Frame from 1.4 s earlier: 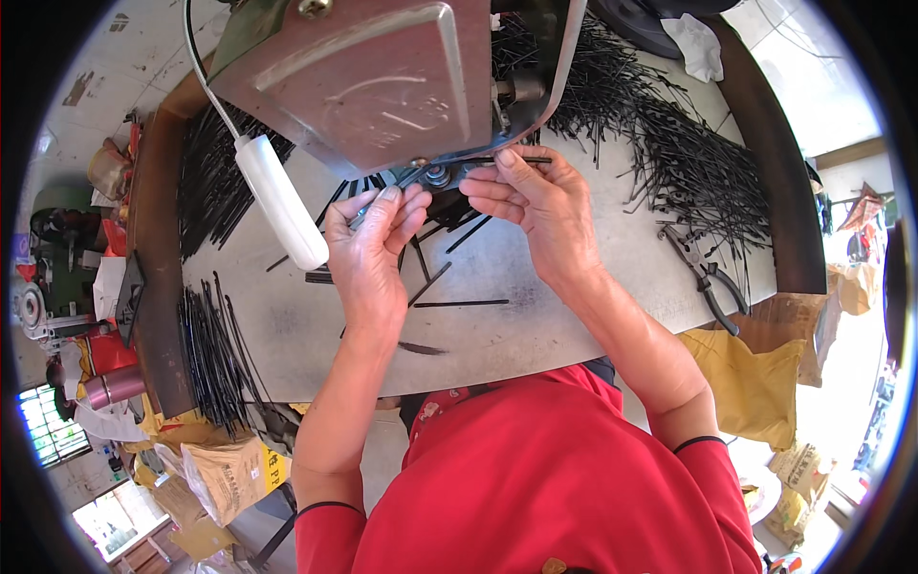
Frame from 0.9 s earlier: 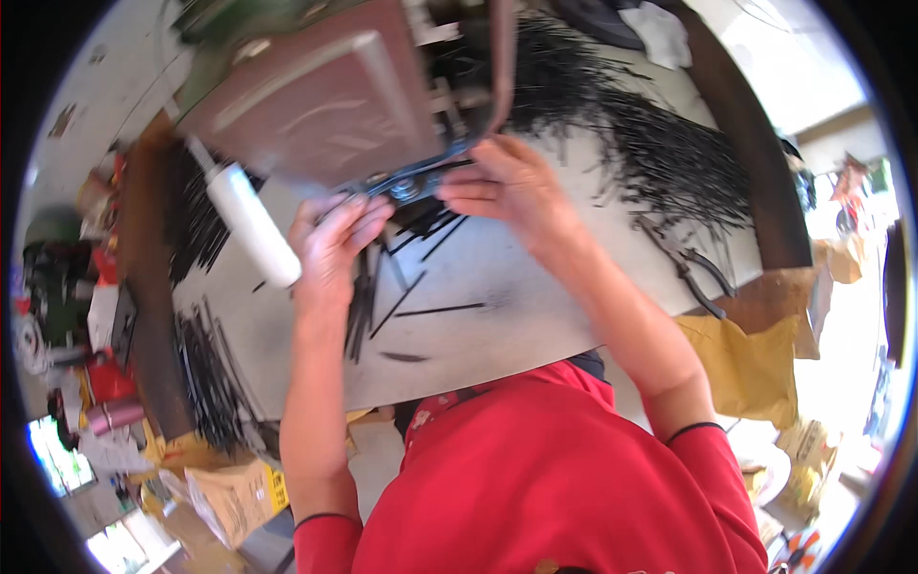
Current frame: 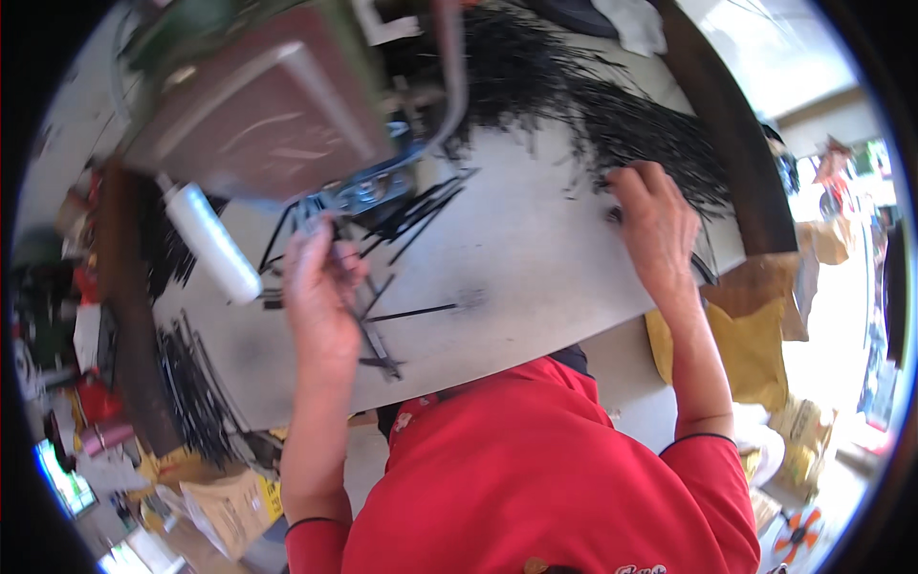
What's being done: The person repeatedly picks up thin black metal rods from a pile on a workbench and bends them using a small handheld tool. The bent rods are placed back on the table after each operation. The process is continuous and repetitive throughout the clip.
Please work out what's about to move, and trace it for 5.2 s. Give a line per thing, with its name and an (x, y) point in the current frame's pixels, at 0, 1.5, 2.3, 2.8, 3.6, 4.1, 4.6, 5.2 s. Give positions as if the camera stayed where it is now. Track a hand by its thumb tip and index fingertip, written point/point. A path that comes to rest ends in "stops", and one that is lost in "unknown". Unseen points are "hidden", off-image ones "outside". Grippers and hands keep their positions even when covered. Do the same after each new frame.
hinged black metal rib assembly: (359, 313) (379, 286) (370, 292) (398, 290) (415, 267) (416, 264) (403, 275) (353, 325)
thin black tipped rod: hidden (442, 285) (455, 272) (451, 278) (445, 264) (448, 264) (451, 264) (413, 320)
left hand: (316, 228)/(325, 219) (364, 200)/(360, 189) (363, 200)/(360, 191) (371, 220)/(360, 226) (369, 200)/(351, 210) (370, 201)/(353, 211) (368, 198)/(348, 212) (319, 258)/(302, 264)
right hand: (627, 195)/(619, 184) (384, 191)/(378, 197) (378, 193)/(382, 199) (398, 211)/(392, 218) (392, 196)/(383, 207) (393, 196)/(385, 208) (389, 194)/(385, 214) (366, 256)/(363, 271)

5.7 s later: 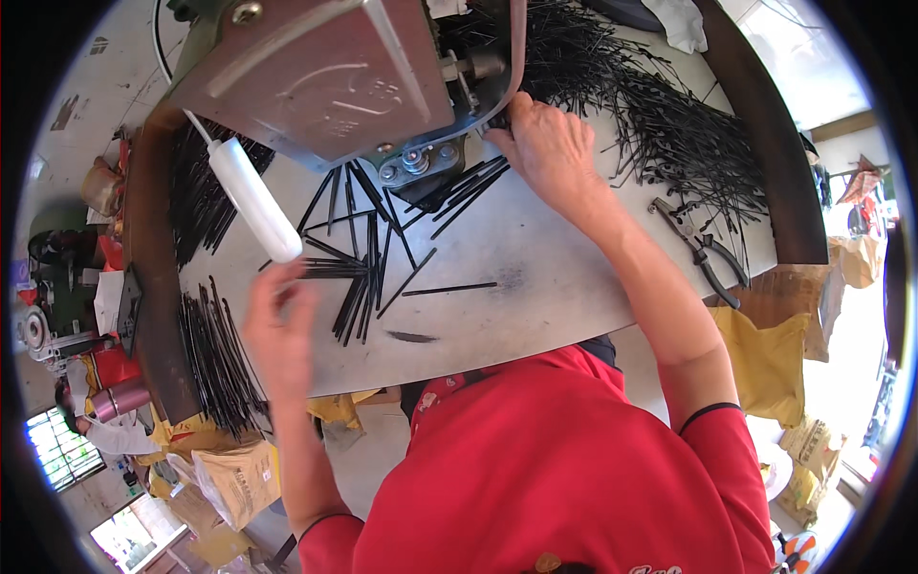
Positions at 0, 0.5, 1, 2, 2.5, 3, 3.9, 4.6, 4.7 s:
short black metal strut: hidden (453, 209) (474, 247) (396, 199) (401, 200) (398, 204) (411, 207) stops
bunch of thin black wires: hidden (536, 158) (548, 179) (571, 197) stops
left hand: (309, 286)/(291, 257) (456, 229)/(459, 210) (462, 254)/(467, 243) (398, 192)/(396, 169) (401, 181)/(403, 162) stops
right hand: (510, 133)/(525, 127) (588, 179)/(589, 177) (584, 195)/(580, 189) (458, 200)/(456, 185) (460, 193)/(458, 182) (449, 189)/(445, 170) stops

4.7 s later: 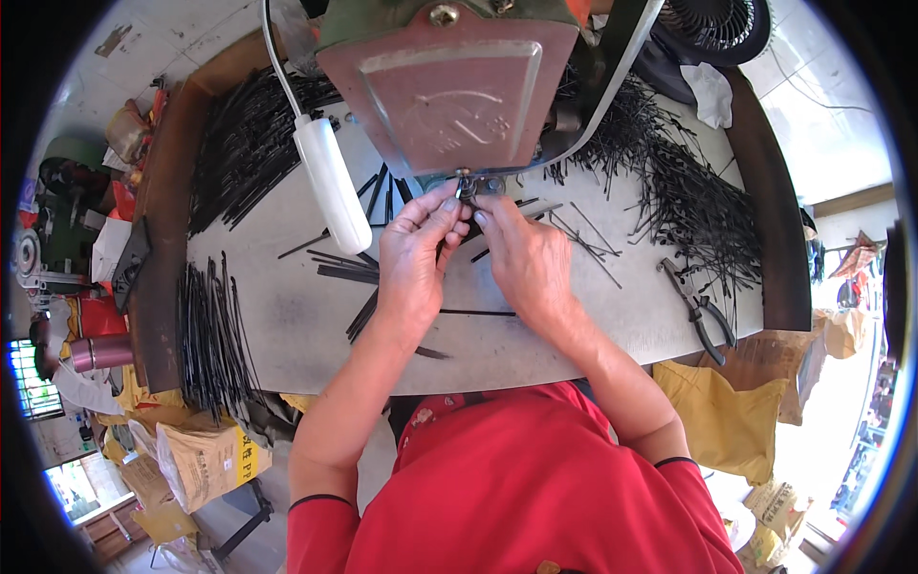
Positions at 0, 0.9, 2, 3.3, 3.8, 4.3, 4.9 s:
short black metal strut: (449, 225) (451, 204) (576, 248) (500, 234) (495, 229) stops
bunch of long black rods: (265, 165) (265, 165) (258, 168) (277, 211) (285, 216) stops
left hand: (452, 201)/(456, 187) (445, 198)/(450, 184) (283, 158)/(279, 144) (377, 172)/(395, 151) (449, 196)/(446, 184) (455, 200)/(453, 184) (458, 198)/(453, 182)
right hand: (487, 222)/(489, 206) (494, 213)/(497, 206) (585, 244)/(585, 241) (490, 211)/(477, 218) (487, 202)/(476, 208) stops

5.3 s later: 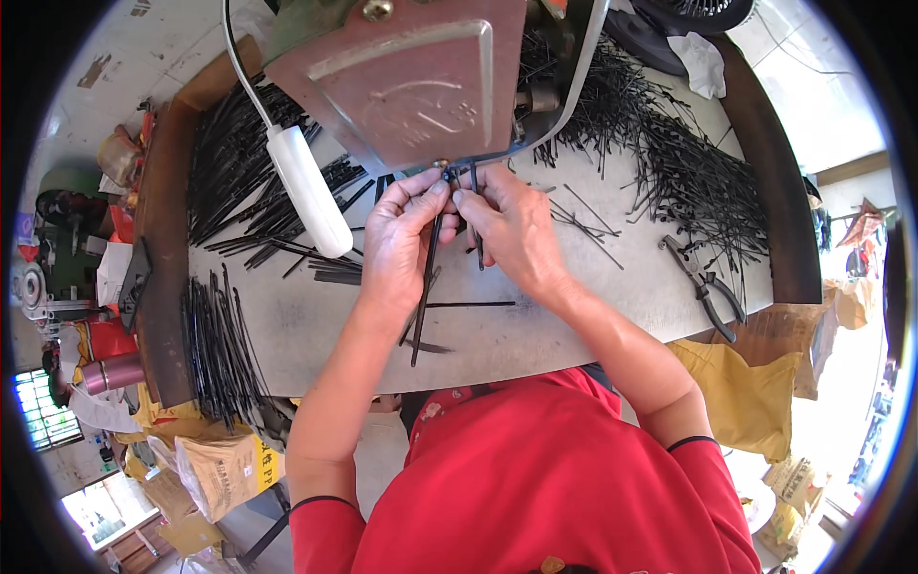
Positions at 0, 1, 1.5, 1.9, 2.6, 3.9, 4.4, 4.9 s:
short black metal strut: (478, 215) (481, 216) (478, 215) (490, 216) (457, 218) (485, 219) (499, 173) (509, 178)
long black channel rod: (427, 273) (437, 268) (441, 266) (426, 272) (459, 282) (452, 258) (412, 189) (408, 188)
left hand: (443, 186)/(441, 175) (442, 189)/(441, 177) (445, 190)/(442, 176) (442, 186)/(434, 183) (454, 256)/(448, 235) (453, 270)/(448, 236) (388, 189)/(380, 187) (387, 189)/(384, 187)
right hand: (466, 197)/(464, 199) (469, 195)/(463, 197) (469, 194)/(461, 196) (468, 189)/(470, 199) (450, 218)/(452, 210) (479, 216)/(480, 220) (528, 159)/(509, 169) (535, 163)/(517, 172)

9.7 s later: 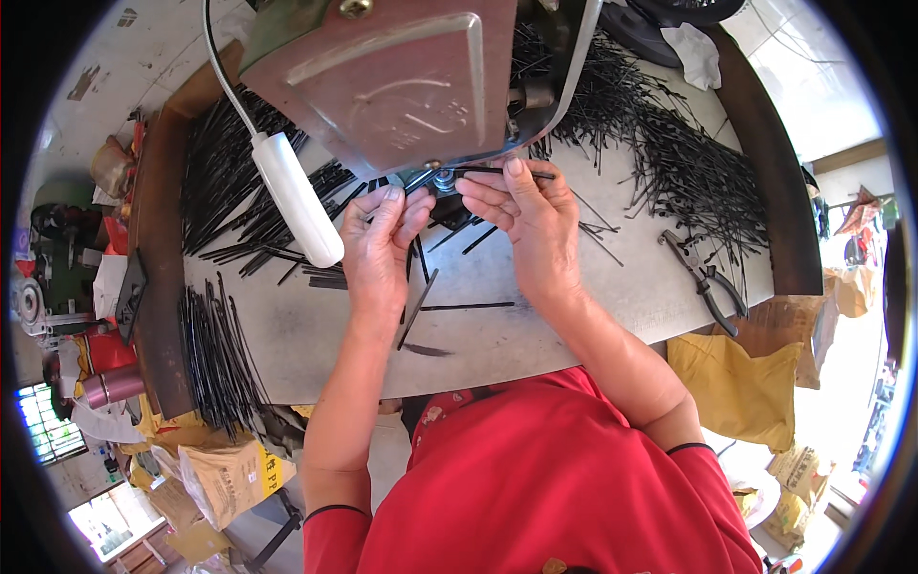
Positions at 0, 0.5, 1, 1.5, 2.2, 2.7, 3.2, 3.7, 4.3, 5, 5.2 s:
short black metal strut: (506, 171) (484, 163) (361, 277) (384, 266) (421, 248) (423, 250) (420, 255) (446, 257) (447, 241) stops
long black channel rod: (404, 189) (402, 178) (353, 275) (414, 305) (434, 267) (435, 266) (431, 270) (475, 275) (483, 258) stops
thin black tipped rod: hidden hidden hidden hidden (506, 277) (508, 277) (525, 270) (518, 274) (511, 264) stops
left hand: (392, 192)/(391, 191) (378, 185)/(363, 180) (316, 195)/(328, 187) (390, 202)/(393, 196) (438, 181)/(436, 176) (438, 178)/(435, 176) (437, 188)/(431, 192) (458, 201)/(439, 209) (444, 182)/(428, 189) (451, 187)/(432, 197) (448, 188)/(427, 199)
right hand: (521, 155)/(505, 165) (517, 135)/(505, 149) (662, 226)/(658, 209) (504, 240)/(497, 222) (465, 184)/(460, 193) (462, 183)/(456, 190) (458, 187)/(458, 193) (477, 203)/(464, 206) (466, 186)/(452, 196) stops

